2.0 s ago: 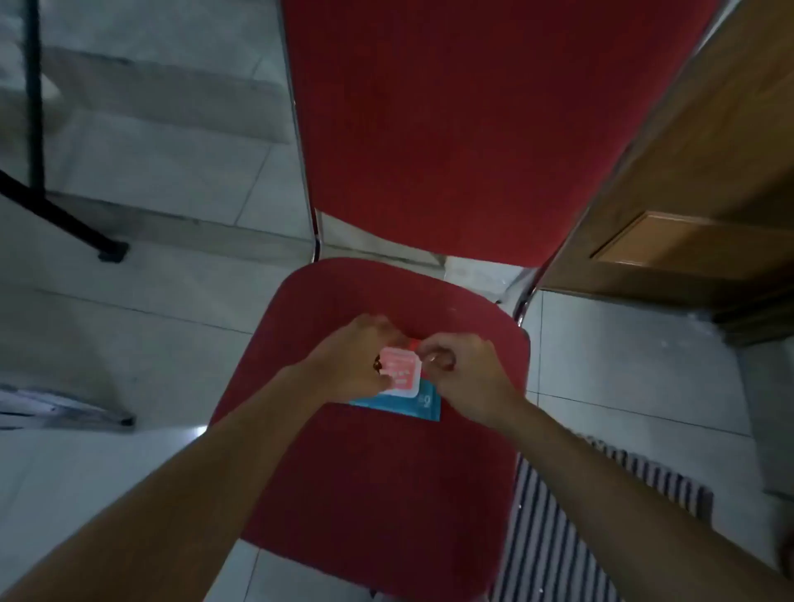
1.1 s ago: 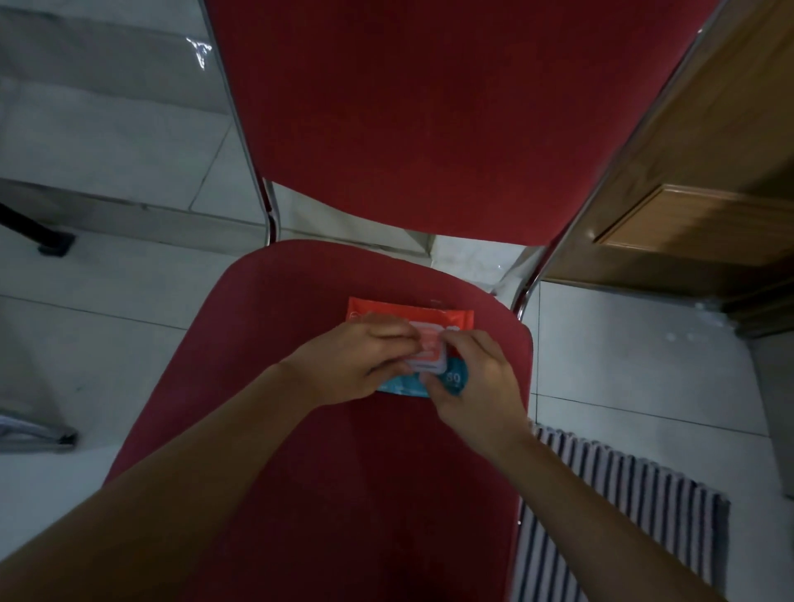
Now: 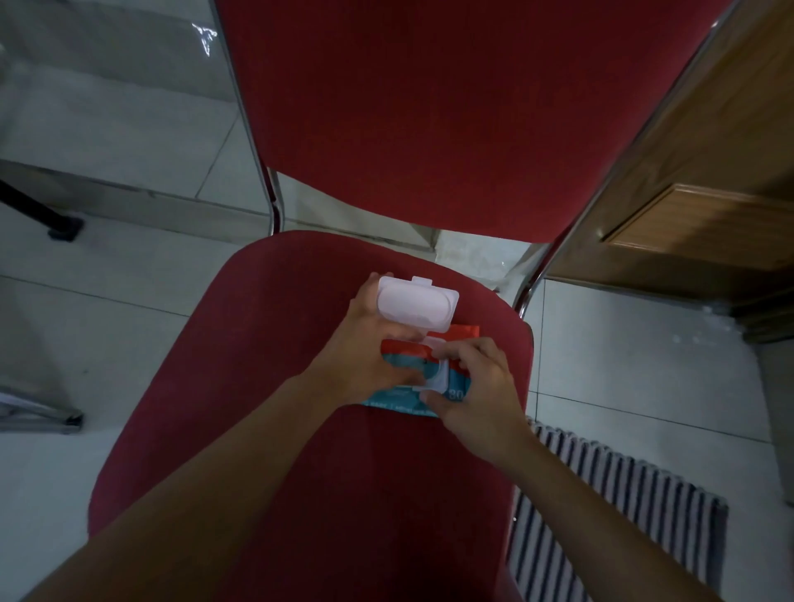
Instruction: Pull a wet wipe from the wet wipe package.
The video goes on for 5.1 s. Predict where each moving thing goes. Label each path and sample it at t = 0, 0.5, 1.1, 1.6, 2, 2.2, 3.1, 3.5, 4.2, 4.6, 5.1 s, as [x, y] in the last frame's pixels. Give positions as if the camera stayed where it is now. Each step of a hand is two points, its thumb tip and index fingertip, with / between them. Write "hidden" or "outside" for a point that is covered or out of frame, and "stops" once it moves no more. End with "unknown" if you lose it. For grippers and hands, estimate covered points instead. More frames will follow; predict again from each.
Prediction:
red and teal wet wipe package: [409, 367] [406, 368] [395, 367] [395, 372] [394, 374] [397, 374] [399, 377] [404, 369] [407, 368] [402, 366] [424, 380]
white wet wipe: hidden hidden hidden [390, 358] [396, 353] [393, 357] [408, 355] [468, 300] [480, 357] [455, 435] [491, 400]
left hand: [425, 375]/[423, 335] [390, 341]/[398, 337] [377, 357]/[388, 316] [376, 362]/[389, 311] [376, 363]/[390, 313] [376, 365]/[390, 315] [376, 362]/[391, 316] [375, 364]/[387, 311] [390, 399]/[400, 354] [347, 362]/[356, 356] [440, 382]/[437, 348]
right hand: [421, 394]/[429, 352] [420, 393]/[426, 351] [413, 366]/[404, 355] [406, 346]/[398, 347] [389, 353]/[384, 339] [395, 346]/[381, 347] [413, 327]/[426, 337] [475, 264]/[467, 275] [461, 354]/[460, 298] [462, 405]/[406, 377] [501, 382]/[460, 341]

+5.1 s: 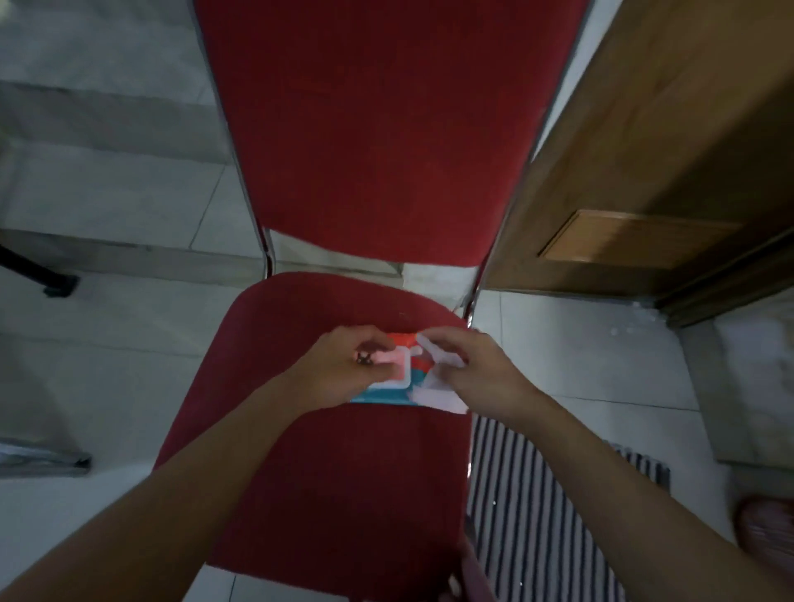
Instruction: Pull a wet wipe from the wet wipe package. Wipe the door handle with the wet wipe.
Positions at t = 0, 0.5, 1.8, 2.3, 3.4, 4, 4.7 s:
white wet wipe: [438, 379] outside hidden hidden outside outside outside
left hand: [401, 369]/[398, 348] outside unknown
right hand: [442, 365]/[413, 341] outside unknown

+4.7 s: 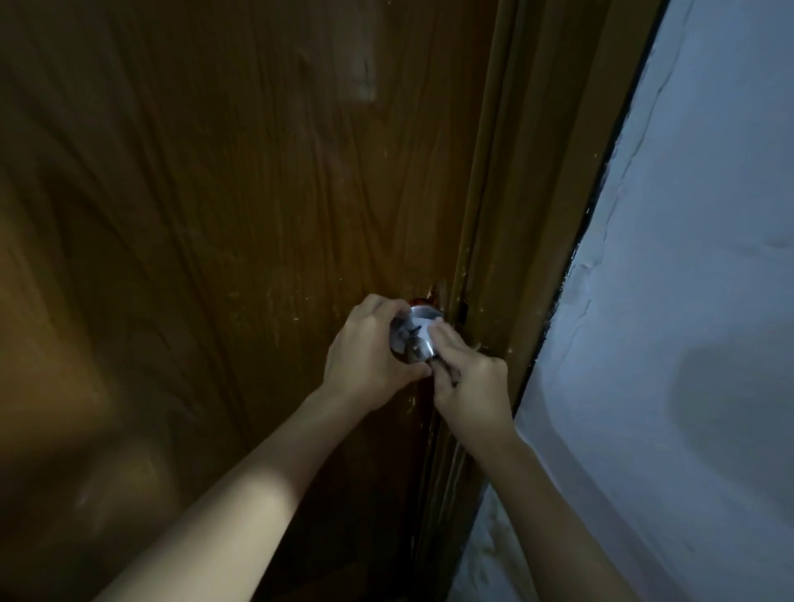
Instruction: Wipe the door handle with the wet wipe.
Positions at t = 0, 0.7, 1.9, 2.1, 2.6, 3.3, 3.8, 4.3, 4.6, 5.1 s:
white wet wipe: [428, 333] [433, 386] [442, 370] [446, 373] [425, 335] [438, 343] [409, 395] [440, 344] [445, 338] [450, 345]
left hand: [432, 363]/[412, 299] [434, 366]/[413, 300] [434, 362]/[413, 299] [434, 362]/[413, 298] [433, 360]/[412, 296] [429, 356]/[412, 294] [419, 420]/[417, 377] [431, 367]/[438, 336] [433, 370]/[435, 334] [433, 360]/[445, 336]
right hand: [438, 361]/[437, 319] [443, 364]/[447, 323] [445, 369]/[448, 325] [454, 378]/[448, 338] [441, 363]/[429, 318] [387, 371]/[361, 361] [419, 403]/[409, 376] [453, 380]/[444, 328] [453, 373]/[431, 332] [454, 357]/[431, 351]

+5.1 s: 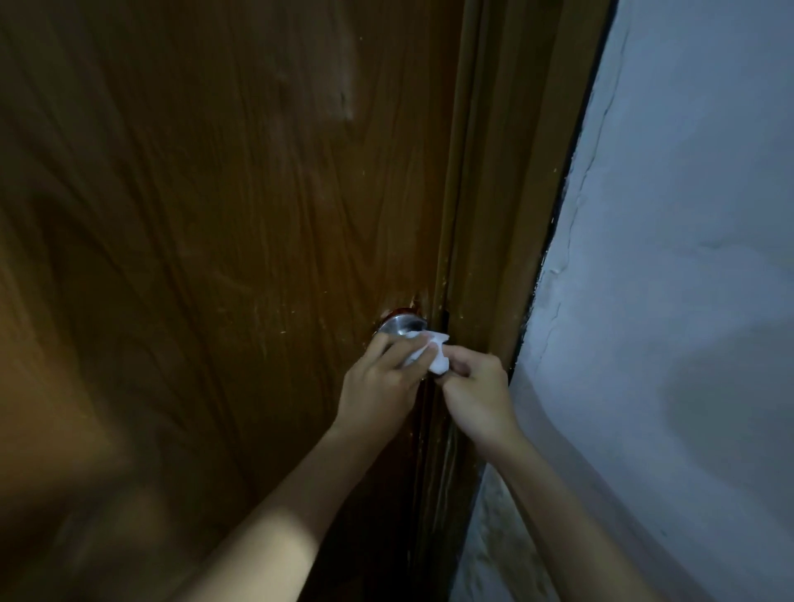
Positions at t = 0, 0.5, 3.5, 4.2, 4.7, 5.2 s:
white wet wipe: [433, 351] [402, 354] hidden [409, 323] [397, 402] [436, 336]
left hand: [418, 367]/[429, 343] [418, 378]/[402, 354] unknown
right hand: [438, 363]/[415, 358] [436, 377]/[432, 339] [410, 353]/[412, 343] [411, 353]/[411, 341] [402, 405]/[384, 396] [443, 346]/[449, 322]

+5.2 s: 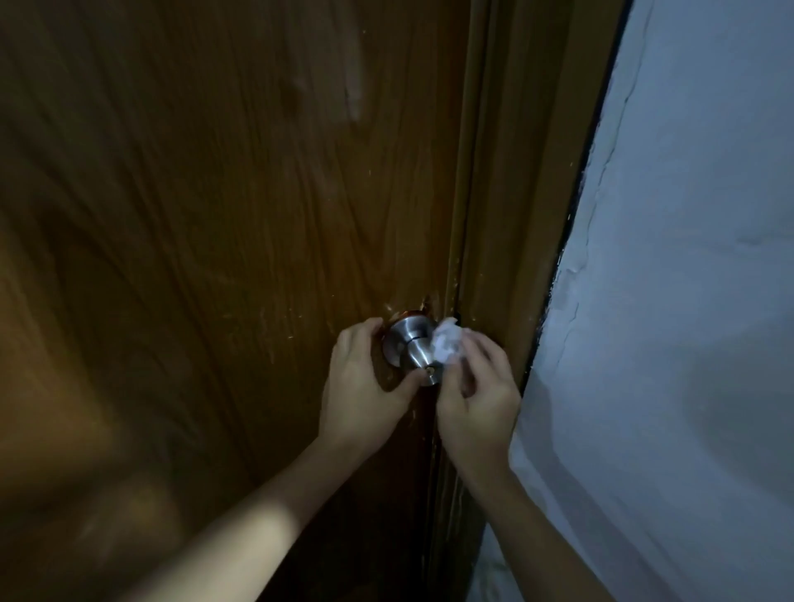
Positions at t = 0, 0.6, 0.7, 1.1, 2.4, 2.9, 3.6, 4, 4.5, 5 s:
white wet wipe: [447, 340] [433, 327] [441, 331] [427, 328] [383, 348] [401, 318] [378, 362] [397, 387] [415, 389] [422, 406]
left hand: [424, 368]/[384, 312] [417, 359]/[401, 302] [421, 363]/[401, 303] [421, 356]/[400, 303] [405, 340]/[412, 356] [391, 325]/[401, 309] [383, 365]/[385, 373] [385, 391]/[403, 383] [391, 363]/[396, 347] [420, 406]/[425, 426]
right hand: [454, 350]/[460, 326] [422, 342]/[425, 320] [420, 343]/[418, 336] [420, 339]/[431, 317] [415, 338]/[400, 355] [416, 339]/[413, 347] [419, 389]/[404, 391] [419, 375]/[395, 374] [436, 386]/[433, 374] [461, 393]/[452, 384]

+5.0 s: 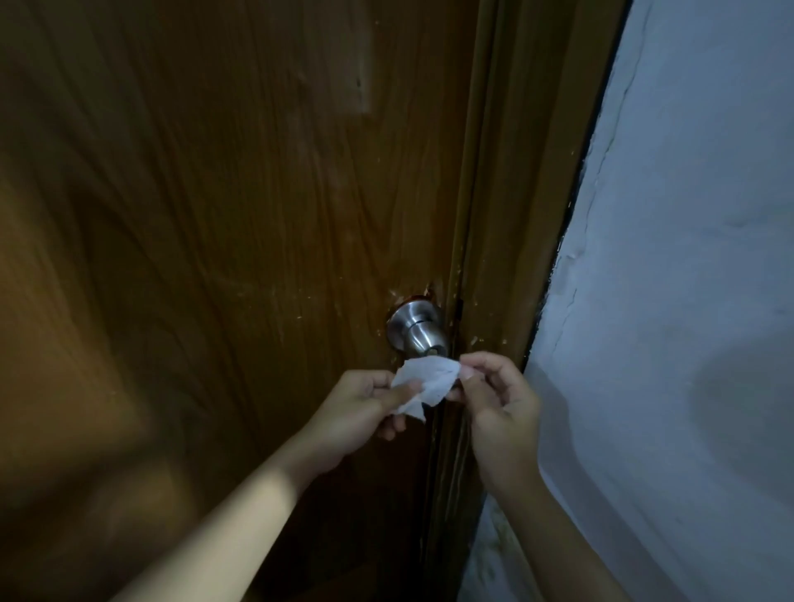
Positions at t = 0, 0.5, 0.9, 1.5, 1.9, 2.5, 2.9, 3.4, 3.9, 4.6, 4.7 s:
white wet wipe: [424, 382] [422, 318] [418, 347] [417, 346] [414, 378] [422, 344] [418, 323] [410, 293] [413, 393] [442, 387] [445, 411]
left hand: [422, 382]/[427, 401] [399, 294]/[394, 306] [392, 336]/[399, 365] [390, 324]/[398, 352] [382, 372]/[392, 374] [387, 303]/[398, 292] [397, 285]/[412, 276] [393, 271]/[407, 261] [376, 364]/[392, 357] [419, 381]/[445, 384] [431, 423]/[441, 403]
right hand: [462, 371]/[453, 361] [488, 327]/[471, 309] [456, 361]/[450, 318] [454, 376]/[439, 362] [460, 373]/[450, 362] [459, 314]/[447, 308] [443, 302]/[436, 301] [434, 318]/[428, 313] [458, 365]/[446, 365] [441, 386]/[443, 340] [439, 418]/[444, 365]

